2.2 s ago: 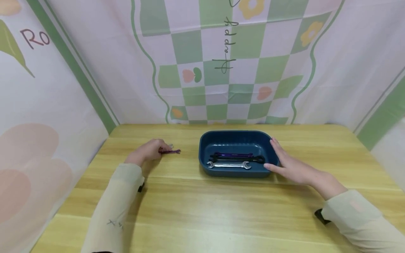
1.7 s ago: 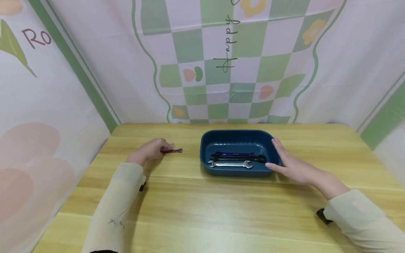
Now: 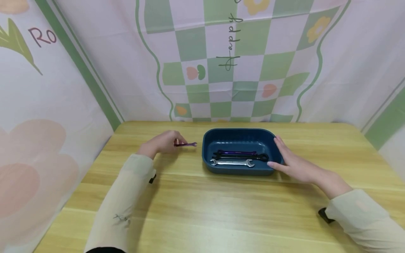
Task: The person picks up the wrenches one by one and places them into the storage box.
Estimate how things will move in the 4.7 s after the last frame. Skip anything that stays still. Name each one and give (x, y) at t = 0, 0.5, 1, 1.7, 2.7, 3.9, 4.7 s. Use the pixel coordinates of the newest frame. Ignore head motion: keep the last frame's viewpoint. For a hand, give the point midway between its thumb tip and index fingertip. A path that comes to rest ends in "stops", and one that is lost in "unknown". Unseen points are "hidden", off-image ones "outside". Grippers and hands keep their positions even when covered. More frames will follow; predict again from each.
small purple wrench: (184, 145) (188, 141) (192, 136) (203, 136) (225, 138) (245, 141) (248, 144)
left hand: (190, 147) (192, 143) (197, 138) (207, 137) (227, 139) (249, 142) (252, 145)

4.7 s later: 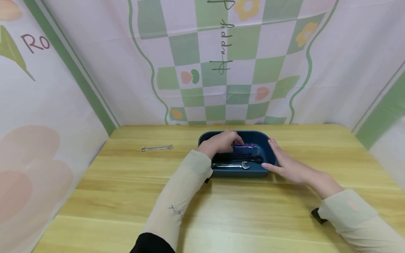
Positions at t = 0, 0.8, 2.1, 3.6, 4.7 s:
small purple wrench: (242, 146) (241, 148) (238, 150) (233, 151) (233, 151)
left hand: (246, 147) (245, 148) (241, 149) (242, 145) (222, 141)

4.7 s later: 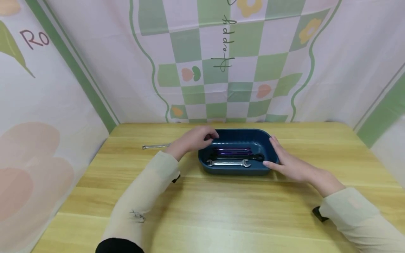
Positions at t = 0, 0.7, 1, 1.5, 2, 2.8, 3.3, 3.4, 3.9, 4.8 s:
small silver wrench: (157, 146) (157, 146) (157, 146) (157, 146) (164, 144) stops
left hand: (224, 139) (203, 141) (192, 143) (175, 145) (170, 145) stops

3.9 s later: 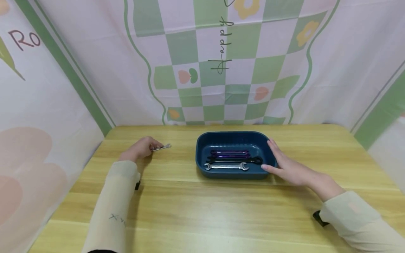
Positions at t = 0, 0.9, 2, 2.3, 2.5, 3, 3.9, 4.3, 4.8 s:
small silver wrench: (159, 148) (159, 147) (161, 149) (162, 149) (165, 149) (166, 148) (179, 143) (186, 143) (199, 141)
left hand: (164, 149) (165, 150) (169, 150) (173, 149) (176, 150) (177, 147) (187, 142) (194, 142) (204, 141)

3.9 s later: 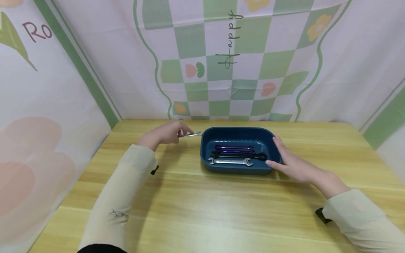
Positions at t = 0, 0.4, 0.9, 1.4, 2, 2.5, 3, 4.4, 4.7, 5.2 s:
small silver wrench: (188, 136) (195, 136) (206, 135) (216, 135) (226, 138) (231, 139) (235, 140) (234, 145) stops
left hand: (192, 137) (199, 137) (209, 137) (218, 136) (229, 139) (234, 139) (238, 140) (238, 143) stops

